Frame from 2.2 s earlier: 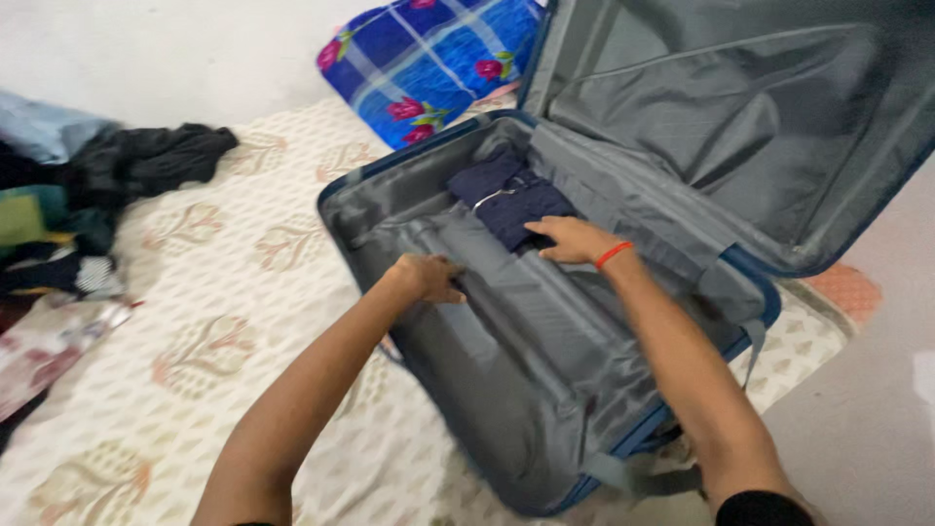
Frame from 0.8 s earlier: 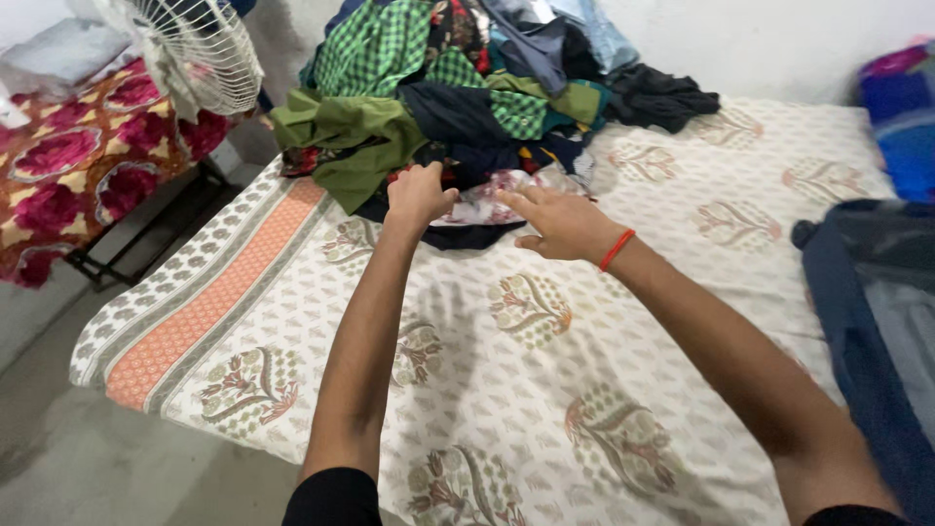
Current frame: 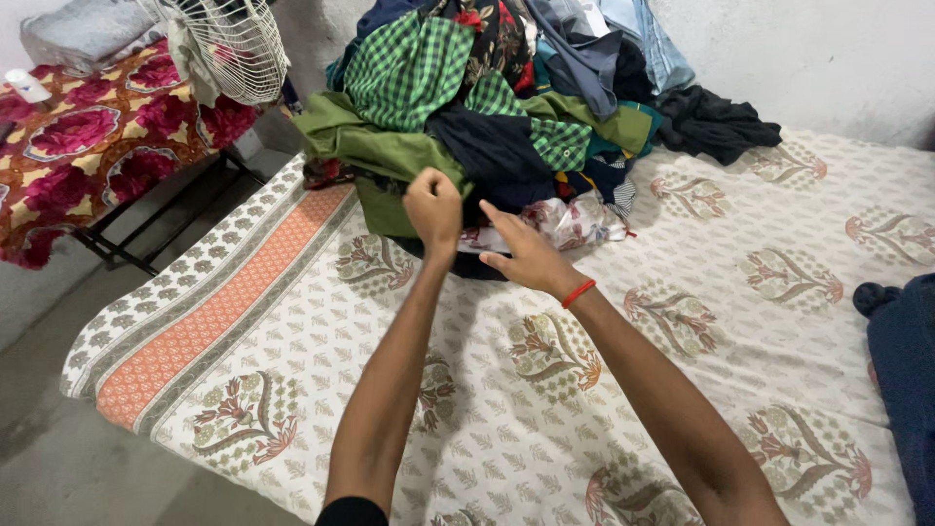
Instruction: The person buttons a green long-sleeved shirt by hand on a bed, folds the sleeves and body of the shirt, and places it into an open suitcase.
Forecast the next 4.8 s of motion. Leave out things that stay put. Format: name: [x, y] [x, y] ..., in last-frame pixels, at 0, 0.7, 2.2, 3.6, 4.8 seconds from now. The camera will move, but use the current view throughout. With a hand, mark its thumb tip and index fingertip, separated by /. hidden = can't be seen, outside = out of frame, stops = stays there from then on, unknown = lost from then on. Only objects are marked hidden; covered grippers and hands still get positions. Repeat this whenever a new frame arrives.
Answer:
olive green long-sleeved shirt: [383, 161] [434, 214] [806, 369] [698, 297] [728, 308]
green and black checked shirt: [416, 73] [416, 73] [427, 185] [439, 188] [421, 170]
black garment with red flowers: [383, 183] [383, 183] [383, 183] [468, 289] [485, 238]
dark garment with white embroidery: [489, 146] [489, 146] [489, 146] [489, 146] [512, 159]
left hand: [437, 175]/[442, 181] [523, 262]/[535, 230] [550, 320]/[560, 255] [489, 255]/[492, 236] [512, 199]/[480, 167]
right hand: [480, 259]/[480, 202] [535, 260]/[522, 251] [832, 339]/[839, 314] [716, 310]/[717, 295] [708, 343]/[698, 306]

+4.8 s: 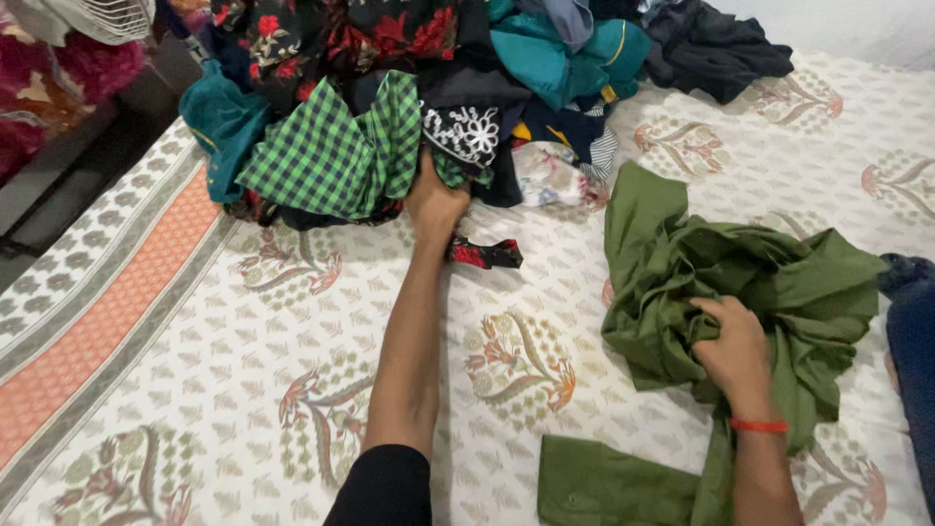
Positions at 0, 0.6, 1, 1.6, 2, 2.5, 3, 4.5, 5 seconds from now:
olive green long-sleeved shirt: [738, 314] [722, 307] [727, 328] [729, 390] [722, 388] [726, 384] [720, 398] [676, 462] [674, 499]
green and black checked shirt: [343, 153] [312, 168] [344, 242] stops
black garment with red flowers: [438, 234] [437, 231] [477, 249] stops
dark garment with white embroidery: [460, 134] [422, 150] [436, 169] stops
left hand: [468, 177]/[424, 138] [428, 183]/[407, 166] [470, 265]/[428, 246] [631, 378]/[605, 355] [625, 388]/[614, 374] [667, 415]/[671, 397] [755, 492]/[721, 482] [630, 423]/[631, 360] [641, 458]/[631, 430]
right hand: [708, 344]/[696, 300] [690, 337]/[686, 297] [695, 348]/[690, 295] [710, 488]/[682, 459] [702, 454]/[683, 434] [744, 405]/[831, 362] [723, 413]/[724, 391] [839, 478]/[835, 448] [776, 510]/[769, 494]

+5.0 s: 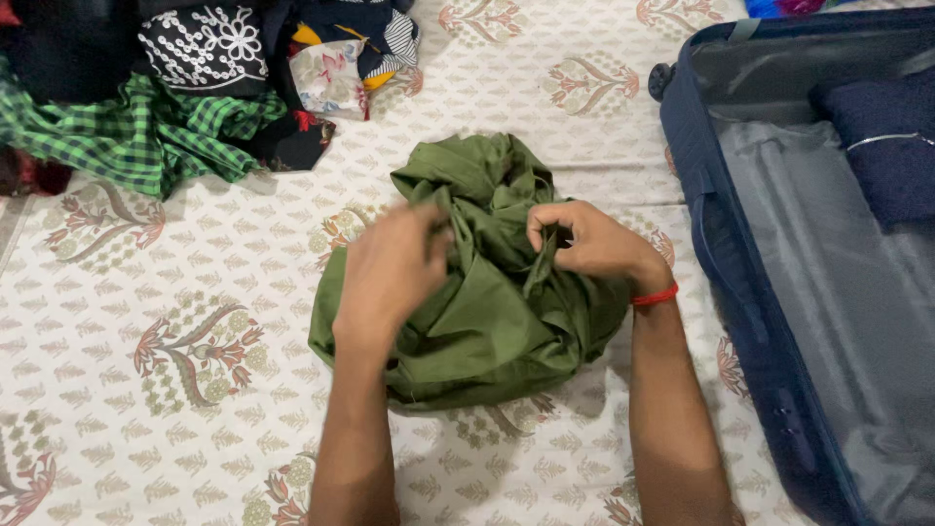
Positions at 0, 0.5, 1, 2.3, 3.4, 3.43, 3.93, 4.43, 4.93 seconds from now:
olive green long-sleeved shirt: [482, 278] [498, 284] [456, 249] [485, 263] [437, 210] [437, 210] [440, 209] [482, 271] [491, 267]
left hand: [445, 250]/[439, 236] [432, 233]/[435, 208] [330, 205]/[178, 154] [425, 251]/[412, 225] [374, 247]/[340, 211] [383, 265]/[351, 224] [445, 345]/[439, 329] [601, 391]/[598, 363] [328, 271]/[282, 230]
right hand: [556, 260]/[548, 249] [671, 241]/[665, 240] [655, 173]/[657, 166] [574, 289]/[585, 253] [574, 221]/[581, 182] [580, 225]/[597, 184] [559, 253]/[557, 222] unknown

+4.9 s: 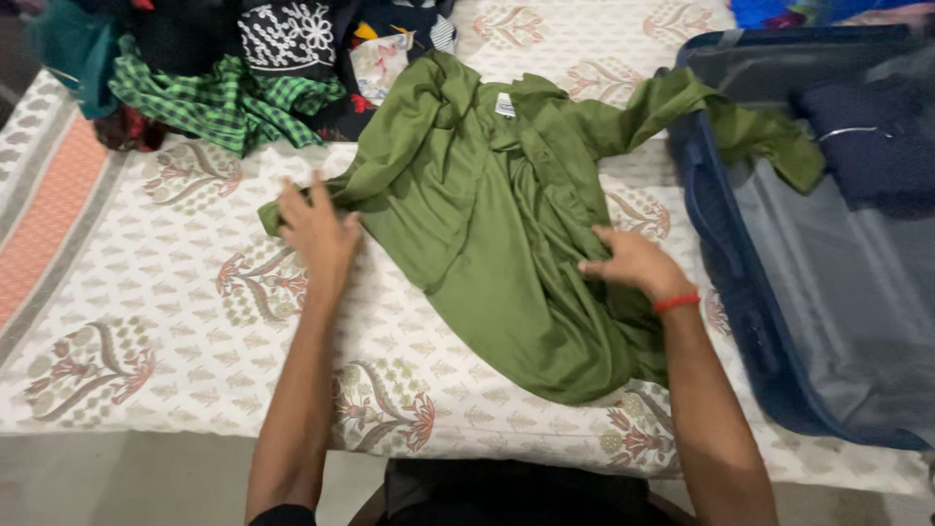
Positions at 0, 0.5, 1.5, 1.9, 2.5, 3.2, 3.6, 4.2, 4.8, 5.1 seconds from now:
olive green long-sleeved shirt: [497, 219] [500, 224] [543, 250] [508, 268] [506, 285] [508, 282] [500, 271] [487, 260] [487, 240] [487, 244]
left hand: [357, 215]/[323, 176] [223, 132]/[216, 125] [482, 252]/[461, 187] [451, 396]/[470, 331] [355, 424]/[387, 398] [477, 436]/[496, 385] [483, 327]/[489, 317] [436, 141]/[418, 125] [451, 129]/[435, 126] [461, 152]/[441, 142]
right hand: [586, 259]/[594, 220] [596, 264]/[607, 237] [658, 302]/[650, 267] [633, 391]/[621, 332] [694, 414]/[656, 386] [569, 368]/[554, 311] [536, 269]/[518, 246] [489, 138]/[538, 94] [525, 141]/[520, 103] [531, 121]/[548, 127]

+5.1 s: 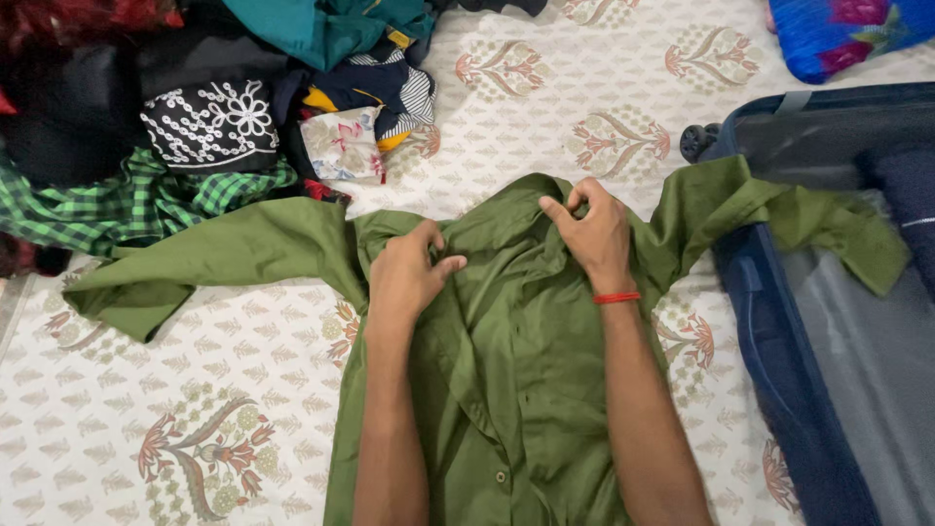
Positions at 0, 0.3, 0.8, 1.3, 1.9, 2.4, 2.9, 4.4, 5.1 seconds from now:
olive green long-sleeved shirt: [497, 377] [496, 381] [502, 375] [500, 365] [505, 389] [515, 405] [527, 457] [542, 491] [533, 482]
left hand: [457, 257]/[431, 244] [437, 259]/[415, 254] [402, 218]/[390, 233] [474, 222]/[464, 193] [474, 234]/[475, 206] [492, 315]/[484, 262] outside outside outside
right hand: [548, 203]/[571, 209] [570, 201]/[580, 185] [625, 176]/[600, 184] [522, 230]/[520, 187] [520, 215]/[519, 208] [541, 301]/[545, 244] outside/[568, 520] outside outside

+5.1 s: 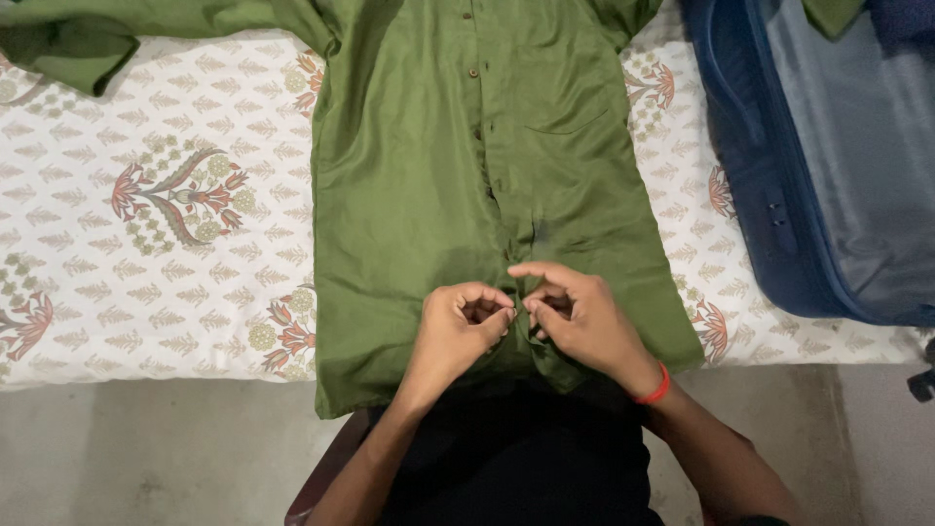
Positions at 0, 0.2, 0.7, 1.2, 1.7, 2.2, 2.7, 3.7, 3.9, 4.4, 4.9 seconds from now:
left hand: [509, 311]/[510, 308] [507, 310]/[510, 307] [510, 306]/[507, 305] [512, 316]/[507, 292] [507, 315]/[496, 292] [521, 320]/[508, 316] [509, 273]/[504, 264] [495, 260]/[496, 250] [493, 257]/[496, 245] [496, 262]/[494, 226] [495, 264]/[491, 245]
right hand: [527, 305]/[512, 270] [524, 310]/[516, 249] [514, 311]/[516, 234] [519, 311]/[519, 240] [522, 319]/[505, 264] [511, 279]/[512, 238] [518, 259]/[514, 227] [512, 264]/[509, 217] [511, 262]/[507, 213] [509, 261]/[501, 211] [508, 264]/[514, 243]

